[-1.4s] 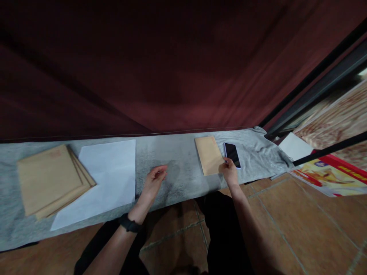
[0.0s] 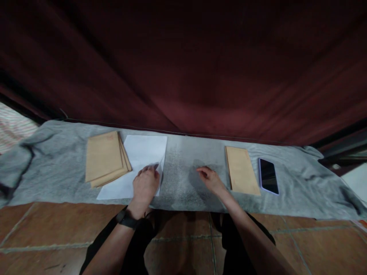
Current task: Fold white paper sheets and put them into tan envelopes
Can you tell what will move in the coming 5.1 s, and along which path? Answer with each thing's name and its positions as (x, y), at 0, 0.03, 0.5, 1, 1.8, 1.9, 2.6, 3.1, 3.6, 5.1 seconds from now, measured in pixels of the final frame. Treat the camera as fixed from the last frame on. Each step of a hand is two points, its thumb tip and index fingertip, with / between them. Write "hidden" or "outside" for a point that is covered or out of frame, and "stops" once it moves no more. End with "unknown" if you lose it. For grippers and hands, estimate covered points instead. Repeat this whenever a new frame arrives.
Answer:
white paper sheet: (139, 164) (140, 164) (178, 168) (193, 171) stops
left hand: (156, 172)/(154, 171) (155, 172)/(154, 171) (196, 183)/(197, 181) (180, 169)/(178, 161) (194, 173)/(194, 163) (197, 175)/(199, 163) (189, 173)/(185, 160) (189, 176)/(186, 163) (194, 189)/(194, 175) (178, 184)/(173, 171)

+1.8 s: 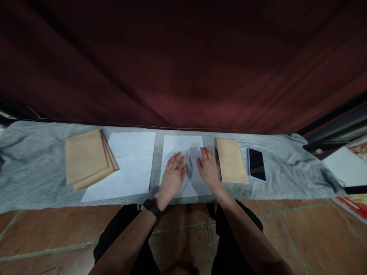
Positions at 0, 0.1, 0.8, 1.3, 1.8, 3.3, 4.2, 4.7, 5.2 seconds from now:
white paper sheet: (185, 164) (184, 164) (184, 164) (184, 164) (184, 164) (183, 165) (184, 161) (184, 176) (184, 162)
left hand: (184, 168)/(184, 158) (187, 170)/(189, 158) (179, 168)/(174, 156) (178, 171)/(175, 158) (184, 184)/(183, 170) (166, 180)/(161, 168) (166, 177)/(162, 180) (172, 196)/(176, 192) (170, 175)/(170, 178)
right hand: (198, 160)/(199, 149) (192, 161)/(191, 151) (189, 166)/(191, 154) (194, 167)/(197, 155) (192, 175)/(193, 163) (205, 170)/(197, 162) (203, 170)/(199, 169) (203, 185)/(196, 187) (201, 172)/(200, 171)

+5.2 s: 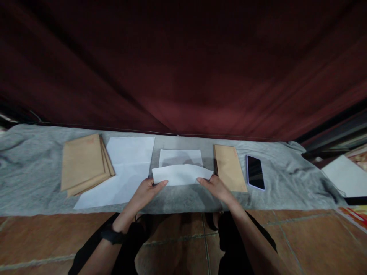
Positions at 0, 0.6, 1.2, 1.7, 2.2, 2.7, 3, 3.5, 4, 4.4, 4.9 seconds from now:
left hand: (167, 182)/(167, 185) (163, 174)/(160, 173) (163, 166)/(159, 159) (163, 165)/(163, 160) (163, 164)/(164, 160) (164, 164)/(164, 161) (162, 164)/(162, 162) (190, 169)/(189, 159) (177, 167)/(175, 157) stops
right hand: (199, 179)/(198, 179) (201, 170)/(201, 171) (200, 163)/(203, 164) (200, 162)/(203, 157) (185, 168)/(186, 159) (183, 170)/(186, 159) (184, 170)/(186, 158) (188, 171)/(187, 160) (192, 167)/(196, 158) (182, 165)/(182, 156) (181, 163)/(182, 154)

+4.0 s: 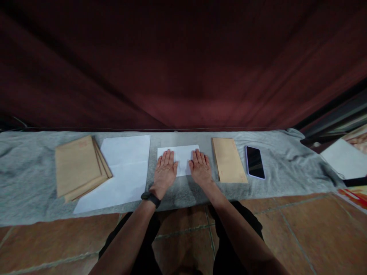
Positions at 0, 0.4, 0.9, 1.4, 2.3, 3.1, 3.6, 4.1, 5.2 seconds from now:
left hand: (176, 163)/(173, 153) (175, 163)/(174, 153) (175, 161)/(173, 151) (172, 161)/(164, 152) (178, 165)/(179, 154) (170, 162)/(165, 151) (179, 160)/(180, 150) (176, 159)/(174, 148) (164, 162)/(155, 153)
right hand: (191, 162)/(194, 152) (180, 161)/(180, 152) (179, 158)/(179, 149) (194, 157)/(198, 147) (181, 162)/(182, 152) (192, 158)/(196, 149) (181, 157)/(181, 150) (183, 157)/(184, 148) (192, 158)/(200, 149)

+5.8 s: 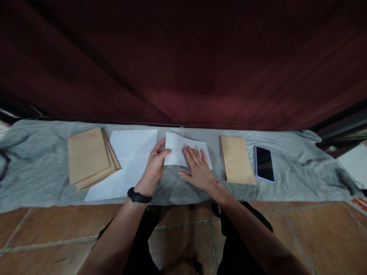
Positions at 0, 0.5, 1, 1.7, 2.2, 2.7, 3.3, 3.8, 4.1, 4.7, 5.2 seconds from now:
white paper sheet: (186, 152) (200, 144) (189, 163) stops
left hand: (172, 151)/(167, 140) (187, 157)/(186, 152) unknown
right hand: (183, 168)/(184, 149) (216, 148)/(205, 142) (211, 159)/(211, 153) (211, 163)/(211, 153) (187, 171)/(186, 160) (195, 168)/(191, 156) (195, 167)/(194, 155) (197, 166)/(199, 154) (199, 166)/(204, 154) (191, 166)/(188, 156) (192, 165)/(190, 155)

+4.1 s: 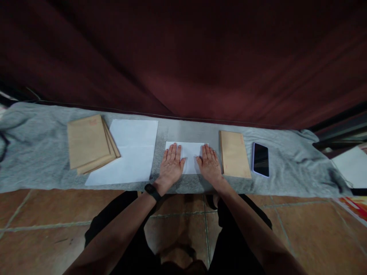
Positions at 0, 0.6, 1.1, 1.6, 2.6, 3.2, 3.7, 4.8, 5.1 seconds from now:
left hand: (184, 159)/(180, 147) (186, 158)/(186, 145) (186, 157)/(186, 146) (189, 163)/(190, 151) (181, 164)/(180, 151) (192, 161)/(192, 150) (187, 155)/(184, 144) (186, 163)/(186, 151) (182, 163)/(178, 150)
right hand: (198, 158)/(203, 147) (190, 158)/(188, 148) (191, 157)/(189, 147) (194, 156)/(194, 145) (190, 160)/(189, 149) (195, 159)/(194, 148) (197, 158)/(200, 147) (194, 161)/(196, 149) (198, 159)/(204, 147)

